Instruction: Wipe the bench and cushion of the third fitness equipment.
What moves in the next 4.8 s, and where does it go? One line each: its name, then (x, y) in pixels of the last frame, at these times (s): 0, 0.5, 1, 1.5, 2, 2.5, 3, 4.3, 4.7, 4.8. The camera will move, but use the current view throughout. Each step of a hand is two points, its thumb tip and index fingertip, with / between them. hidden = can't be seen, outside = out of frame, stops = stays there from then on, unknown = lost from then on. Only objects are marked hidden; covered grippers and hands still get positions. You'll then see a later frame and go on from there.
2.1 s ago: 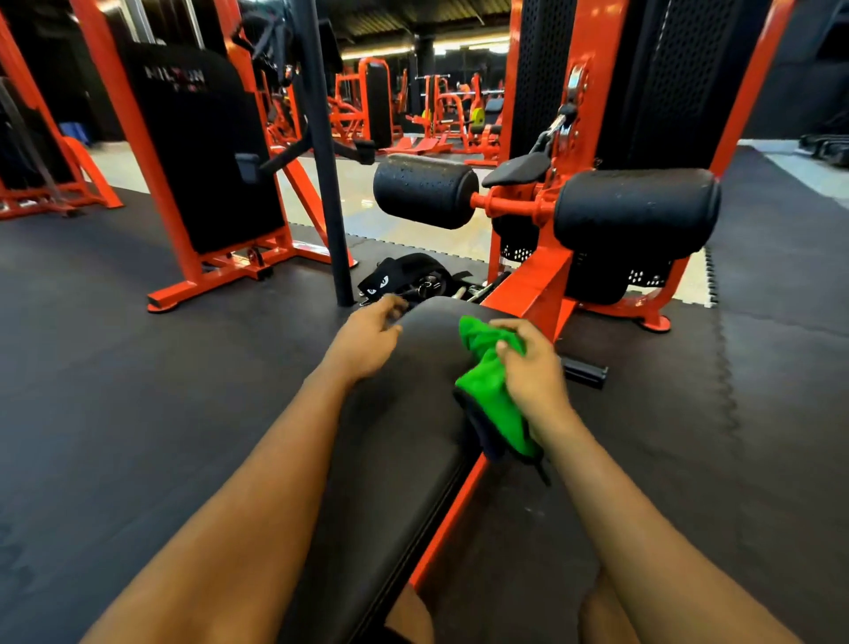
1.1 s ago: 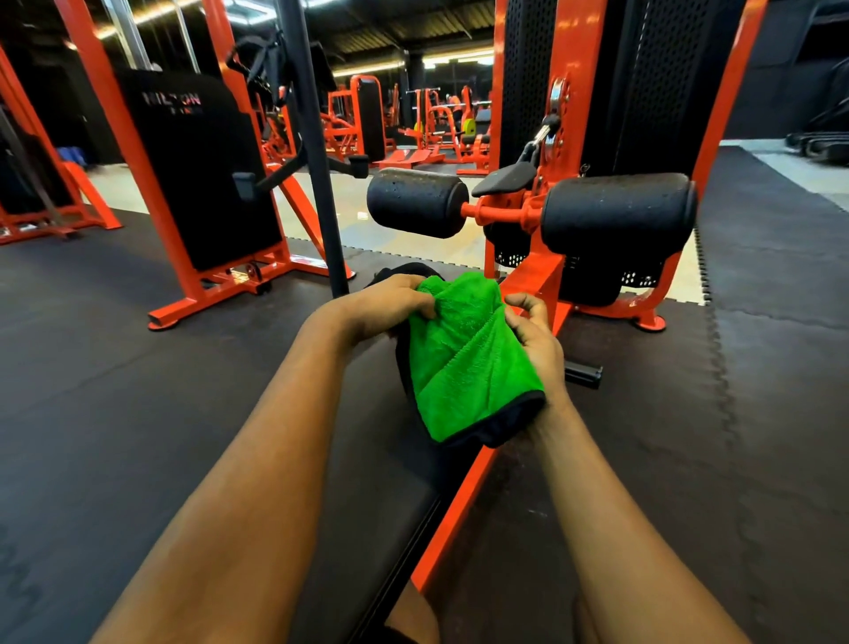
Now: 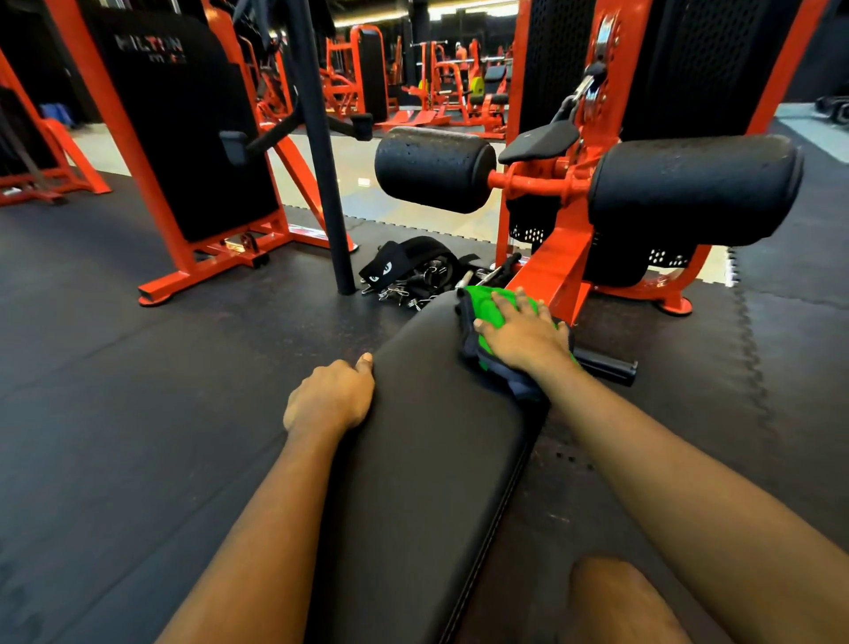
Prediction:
green cleaning cloth with dark trim: (507, 337) (477, 302) (440, 311) (439, 306) (389, 355) (367, 373) (274, 456) outside outside outside
left hand: (364, 352)/(345, 374) (360, 351)/(346, 377) (353, 352)/(341, 375) (344, 357)/(329, 371) (273, 434)/(257, 459) (213, 497)/(192, 512) (117, 587)/(106, 595) outside unknown
right hand: (478, 320)/(497, 295) (439, 279)/(453, 280) (413, 299)/(421, 306) (401, 307)/(413, 304) (339, 358)/(351, 349) (328, 369)/(344, 360) (191, 481)/(216, 450) outside unknown

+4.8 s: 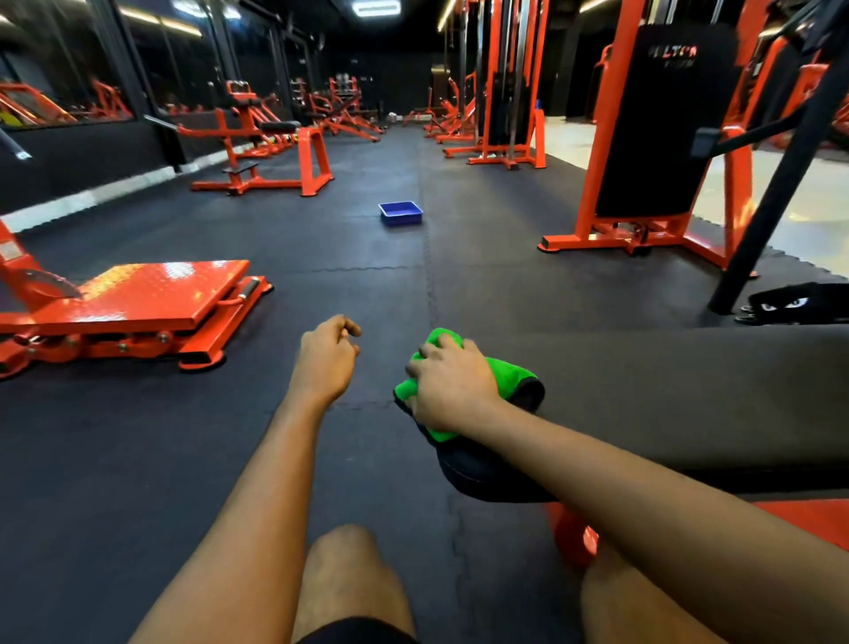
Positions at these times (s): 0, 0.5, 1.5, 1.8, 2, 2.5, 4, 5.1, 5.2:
green cleaning cloth with dark trim: (464, 385) (481, 443) (573, 453) (729, 453) (808, 454) outside outside outside outside
left hand: (343, 342)/(362, 342) (410, 331)/(430, 336) (492, 330)/(484, 335) (527, 335)/(516, 334) (612, 327)/(585, 327) (703, 333)/(661, 323) (765, 317)/(736, 324) outside outside
right hand: (411, 392)/(423, 378) (430, 435)/(430, 417) (554, 435)/(618, 425) (722, 424)/(792, 427) (811, 420)/outside outside outside outside outside

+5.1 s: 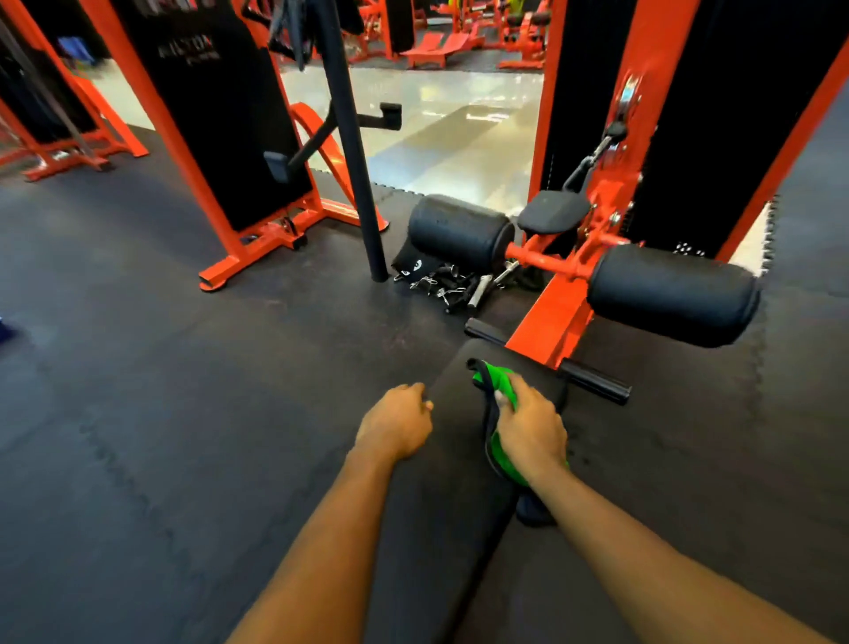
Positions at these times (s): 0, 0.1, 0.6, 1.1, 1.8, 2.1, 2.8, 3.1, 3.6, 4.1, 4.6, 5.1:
green cleaning cloth with dark trim: (505, 428) (521, 403) (639, 300) (713, 222) (673, 259) (647, 269) (642, 277) (655, 288) (649, 282) (688, 289) (681, 298) (672, 286)
left hand: (425, 396)/(421, 399) (435, 362)/(435, 367) (562, 234)/(569, 245) (635, 204)/(633, 219) (629, 240)/(616, 261) (605, 251)/(613, 256) (609, 245)/(618, 255) stops
right hand: (501, 389)/(506, 373) (514, 365)/(519, 348) (645, 253)/(652, 241) (723, 183)/(732, 187) (693, 212)/(710, 220) (650, 229)/(684, 214) (628, 241)/(650, 243) (650, 243)/(674, 250) (635, 254)/(662, 249) (701, 245)/(720, 260) (694, 254)/(714, 254) (671, 254)/(691, 252)

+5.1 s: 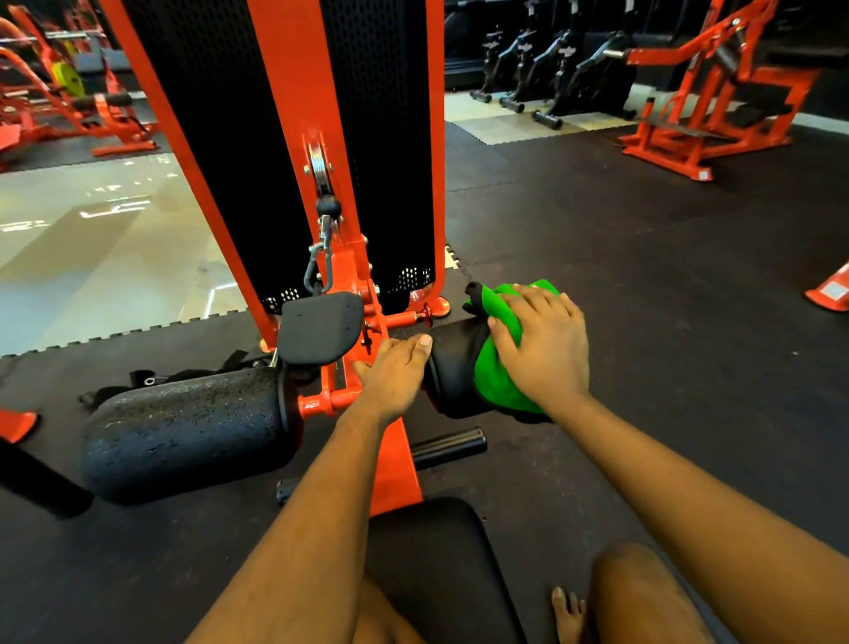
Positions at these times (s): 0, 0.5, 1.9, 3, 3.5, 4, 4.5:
green cleaning cloth with dark trim: (517, 352) (523, 352) (538, 336) (501, 355) (485, 363) (505, 357) (526, 329)
left hand: (422, 335)/(426, 333) (425, 350)/(421, 336) (434, 348)/(428, 337) (428, 347)/(422, 332) stops
right hand: (499, 322)/(505, 308) (499, 306)/(512, 311) (511, 297)/(520, 289) (457, 315)/(466, 310) (443, 320)/(454, 315) (478, 331)/(479, 314) (492, 291)/(510, 291)

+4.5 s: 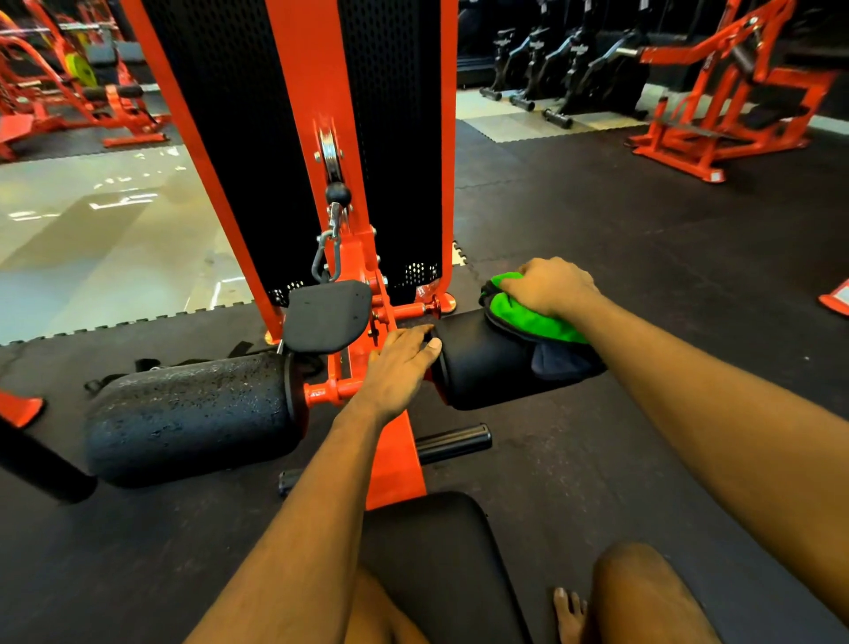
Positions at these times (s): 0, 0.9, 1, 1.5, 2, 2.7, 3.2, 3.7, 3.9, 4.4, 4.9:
green cleaning cloth with dark trim: (537, 321) (514, 328) (508, 336) (547, 346) (488, 357) (480, 360) (480, 351) (474, 340) (484, 349) (508, 338) (510, 344)
left hand: (432, 338)/(434, 325) (438, 339)/(435, 325) (437, 339)/(433, 325) (433, 339)/(433, 325) (429, 326)/(434, 306) (511, 354)/(481, 321) (482, 320)/(462, 310) (504, 289)/(484, 295) (520, 313)/(492, 306) (561, 286)/(540, 288) (559, 334)/(535, 307)
right hand: (504, 281)/(521, 283) (482, 287)/(502, 286) (471, 297)/(485, 298) (527, 296)/(536, 294) (486, 290)/(478, 294) (568, 292)/(555, 309) stops

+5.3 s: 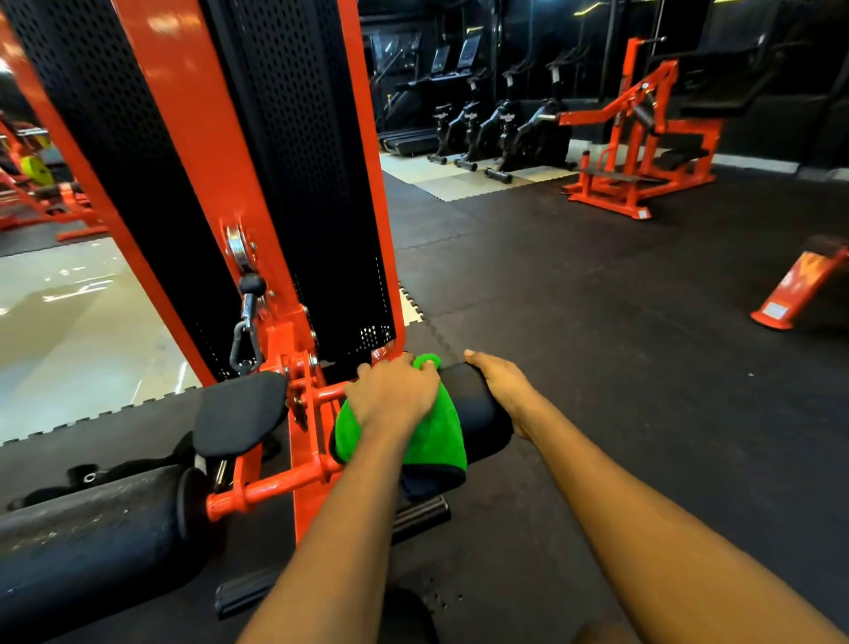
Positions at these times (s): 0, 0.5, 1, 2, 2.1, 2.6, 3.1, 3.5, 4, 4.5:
green cleaning cloth with dark trim: (409, 425) (406, 433) (436, 415) (427, 425) (424, 423) (381, 450) (390, 436) (421, 406) (396, 434) (391, 440)
left hand: (426, 363)/(410, 359) (445, 418)/(421, 394) (468, 358)/(454, 341) (458, 389)/(442, 370) (437, 371)/(422, 366) (400, 414)/(385, 399) (432, 410)/(418, 387) (463, 359)/(457, 359) (415, 379)/(403, 372) (428, 424)/(413, 402)
right hand: (465, 355)/(461, 374) (469, 356)/(457, 380) (486, 362)/(472, 369) (490, 367)/(473, 374) (488, 365)/(474, 375) (482, 358)/(472, 379) (486, 361)/(474, 377) (489, 363)/(475, 371) (488, 362)/(481, 378) (482, 361)/(470, 379)

